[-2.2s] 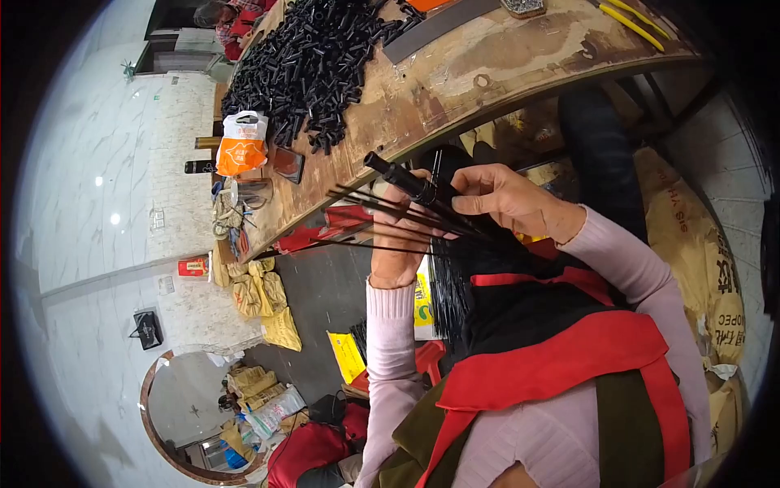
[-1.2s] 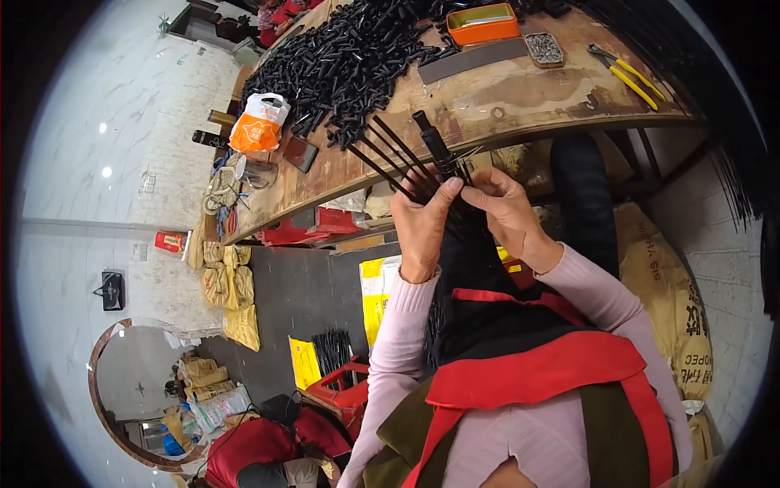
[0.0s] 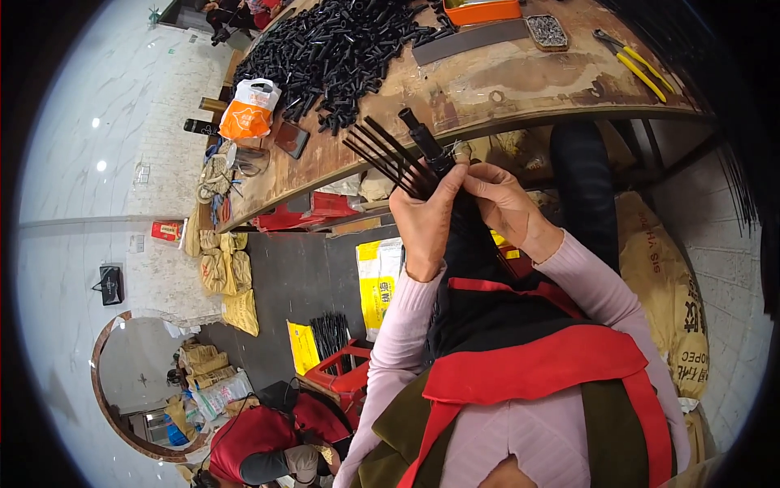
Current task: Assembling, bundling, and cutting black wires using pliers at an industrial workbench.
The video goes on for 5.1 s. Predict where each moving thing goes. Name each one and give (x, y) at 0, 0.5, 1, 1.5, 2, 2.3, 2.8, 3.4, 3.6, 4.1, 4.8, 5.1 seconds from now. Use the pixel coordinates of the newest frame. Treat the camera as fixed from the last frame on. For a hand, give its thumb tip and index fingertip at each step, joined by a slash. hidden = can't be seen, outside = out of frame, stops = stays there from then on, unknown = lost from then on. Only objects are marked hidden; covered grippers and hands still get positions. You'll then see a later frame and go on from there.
bundle of black umbrella ribs with plastic runner: (435, 176) (435, 180) (442, 184) (455, 173) (476, 165) (474, 178) (474, 198) (483, 224) (477, 200) (478, 199) (480, 196) (477, 190)
yellow-handled pliers: (634, 62) (634, 62) (634, 62) (634, 62) (605, 137) (547, 190) (543, 201) (568, 257) (557, 203) (563, 221) (537, 235) (556, 224)
left hand: (459, 169)/(455, 161) (462, 174)/(463, 166) (470, 184)/(475, 183) (481, 180)/(480, 166) (510, 172)/(512, 161) (499, 184)/(505, 157) (508, 214)/(511, 172) (510, 246)/(525, 195) (508, 216)/(516, 181) (507, 209)/(524, 188) (503, 210)/(522, 191) (504, 202)/(517, 169)
right hand: (468, 180)/(464, 169) (468, 182)/(458, 178) (474, 192)/(446, 184) (606, 92)/(618, 63) (586, 146)/(583, 162) (568, 195)/(532, 155) (560, 223)/(527, 181) (574, 307)/(567, 291) (581, 224)/(570, 180) (569, 229)/(584, 237) (543, 228)/(537, 267) (571, 261)/(561, 240)

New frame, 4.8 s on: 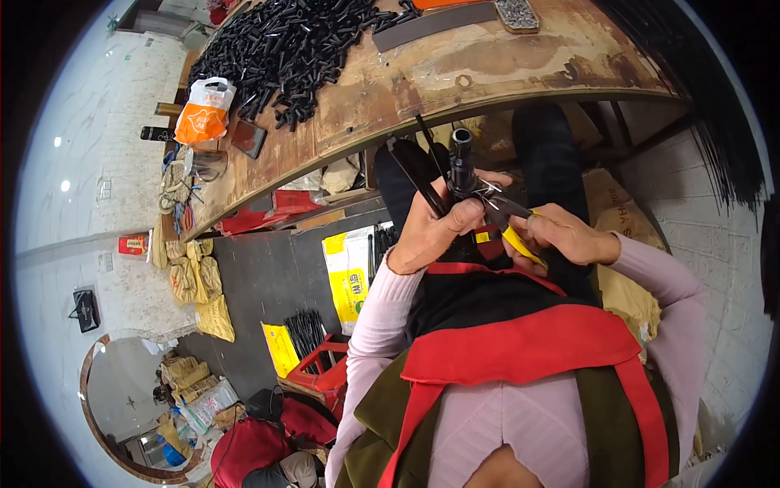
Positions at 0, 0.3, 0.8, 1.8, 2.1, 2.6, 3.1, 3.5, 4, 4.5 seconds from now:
bundle of black umbrella ribs with plastic runner: (453, 188) (450, 182) (443, 181) (448, 173) (432, 165) (435, 163) (429, 165) (426, 169) (442, 169) (443, 171)
yellow-handled pliers: (514, 224) (537, 214) (528, 204) (535, 192) (517, 178) (514, 152) (510, 151) (506, 153) (527, 177) (530, 177)
left hand: (480, 202)/(497, 180) (480, 194)/(490, 157) (468, 194)/(478, 191) (476, 186)/(480, 182) (452, 170)/(455, 163) (459, 173)/(463, 171) (454, 166)/(456, 175) (453, 176)/(455, 177) (472, 182)/(473, 173) (476, 176)/(481, 144)
right hand: (520, 217)/(515, 256) (553, 252)/(540, 230) (534, 230)/(534, 217) (531, 213)/(560, 226) (533, 193)/(497, 148) (533, 158)/(496, 114) (531, 149)/(492, 107) (524, 147)/(491, 110) (542, 199)/(525, 146) (552, 207)/(539, 159)

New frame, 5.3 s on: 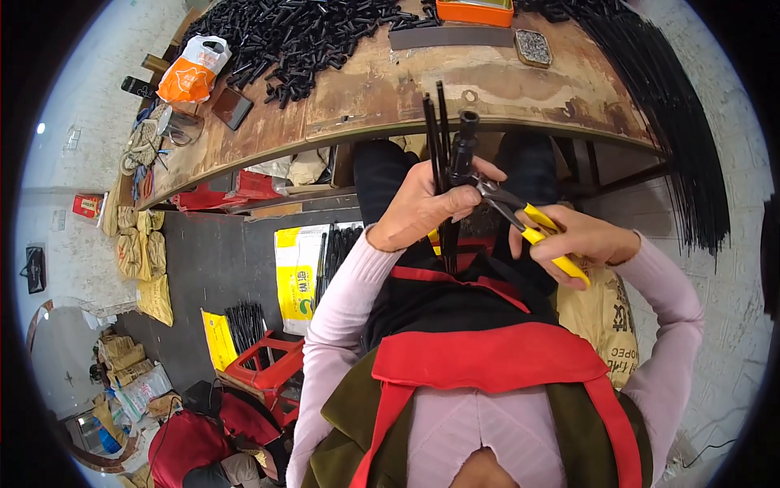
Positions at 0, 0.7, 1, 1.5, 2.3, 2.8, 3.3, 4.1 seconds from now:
bundle of black umbrella ribs with plastic runner: (452, 174) (442, 171) (436, 169) (445, 166) (445, 138) (446, 136) (442, 181) (449, 171)
yellow-handled pliers: (530, 222) (522, 199) (509, 198) (513, 208) (539, 69) (540, 33) (561, 33) (550, 134)
left hand: (484, 191)/(499, 178) (467, 174)/(494, 157) (423, 145)/(476, 165) (432, 141)/(472, 170) (446, 119)/(470, 133) (449, 125)/(474, 143) (453, 175)/(476, 184) (454, 158)/(480, 172)
right hand: (538, 263)/(524, 255) (528, 227)/(529, 182) (514, 226)/(519, 209) (517, 211)/(503, 226) (558, 81)/(547, 67) (541, 45)/(541, 44) (540, 40)/(536, 42) (519, 152)/(510, 139)

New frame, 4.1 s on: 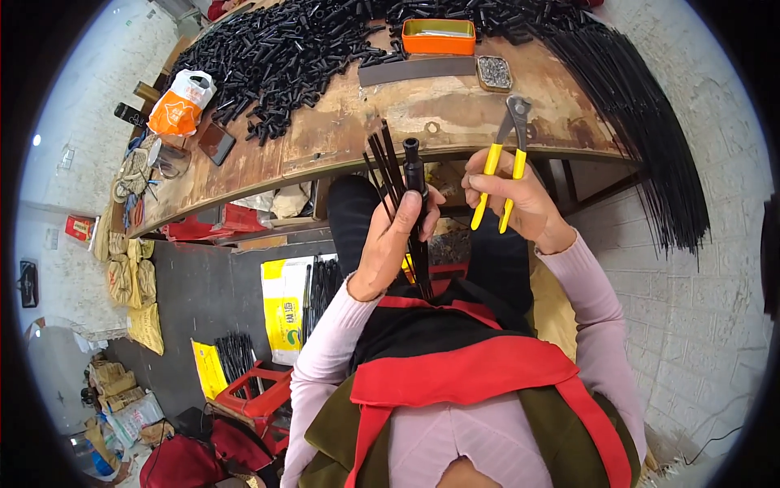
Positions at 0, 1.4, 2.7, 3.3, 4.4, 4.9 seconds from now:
bundle of black umbrella ribs with plastic runner: (408, 204) (379, 219) (403, 210) (400, 217) hidden (389, 165)
yellow-handled pliers: (506, 159) (443, 193) (470, 238) (477, 247) hidden hidden
left hand: (412, 191)/(440, 202) (369, 221)/(416, 186) (393, 205)/(432, 209) (391, 208)/(441, 205) (218, 201)/(243, 179) (320, 184)/(341, 170)
right hand: (476, 180)/(468, 168) (413, 213)/(407, 211) (468, 243)/(456, 225) (468, 249)/(469, 265) (497, 121)/(483, 102) (502, 168)/(512, 157)

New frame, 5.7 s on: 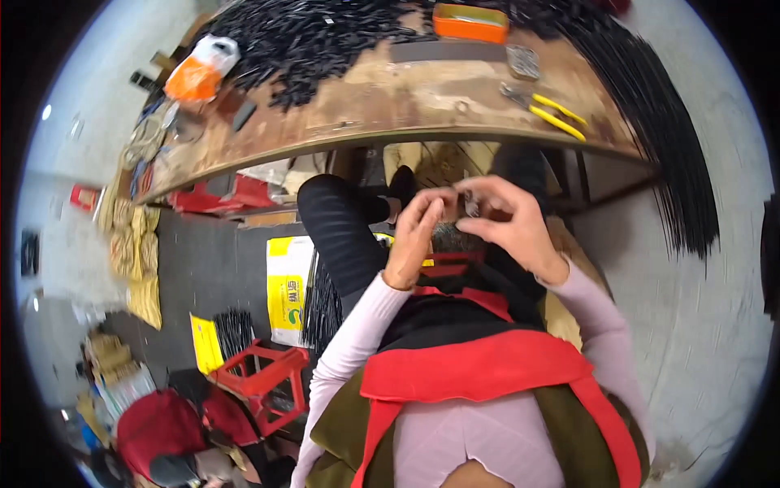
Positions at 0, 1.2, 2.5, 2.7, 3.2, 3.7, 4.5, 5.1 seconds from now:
bundle of black umbrella ribs with plastic runner: (463, 213) (494, 235) (485, 163) (492, 177) (507, 216) (510, 221) (514, 219) (545, 212)
round black plastic cap: hidden hidden (521, 38) (533, 82) (560, 155) (556, 153) (555, 159) (580, 175)
left hand: (435, 200)/(452, 204) (496, 214)/(477, 202) (487, 147)/(486, 144) (510, 153)/(513, 144) (542, 183)/(551, 167) (546, 184)/(553, 166) (548, 179)/(546, 166) (563, 179)/(566, 176)
right hand: (465, 230)/(462, 192) (520, 208)/(525, 194) (524, 45)/(522, 40) (544, 88)/(532, 77) (573, 158)/(569, 147) (565, 141)/(560, 139) (560, 172)/(562, 147) (586, 196)/(591, 172)

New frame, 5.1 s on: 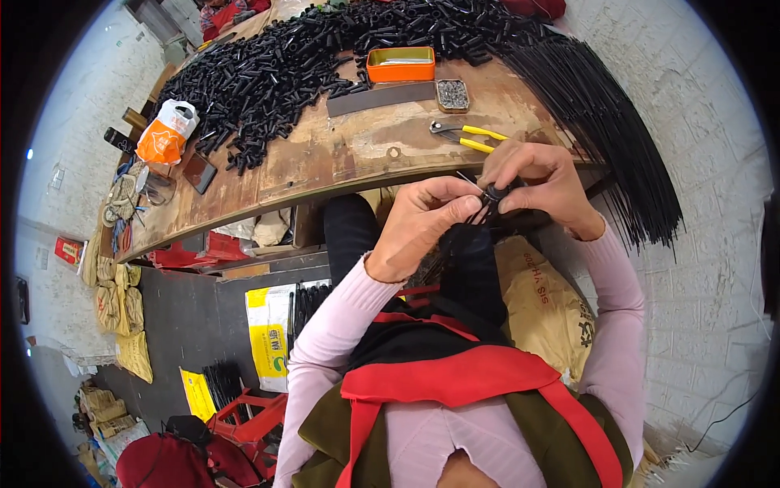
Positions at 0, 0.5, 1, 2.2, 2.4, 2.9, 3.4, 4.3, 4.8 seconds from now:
bundle of black umbrella ribs with plastic runner: (461, 238) (455, 234) (398, 234) (367, 212) (378, 204) (380, 233) (371, 273) (400, 295) (388, 285)
yellow-handled pliers: (470, 137) (470, 137) (470, 137) (470, 137) (468, 138) (438, 184) (420, 212) (461, 294) (456, 279)
round black plastic cap: (492, 194) (465, 179) (371, 161) (346, 155) (369, 164) (365, 185) (363, 229) (394, 265) (383, 246)
left hand: (474, 202)/(481, 197) (463, 200)/(454, 189) (388, 182)/(362, 150) (361, 157)/(362, 147) (383, 168)/(385, 175) (389, 184)/(387, 182) (390, 236)/(394, 200) (414, 284)/(427, 245) (405, 264)/(419, 227)
right hand: (501, 213)/(503, 188) (466, 194)/(470, 172) (401, 225)/(398, 221) (441, 187)/(447, 182) (486, 156)/(488, 128) (443, 199)/(429, 182) (454, 211)/(410, 178) (481, 330)/(460, 307) (475, 318)/(457, 287)

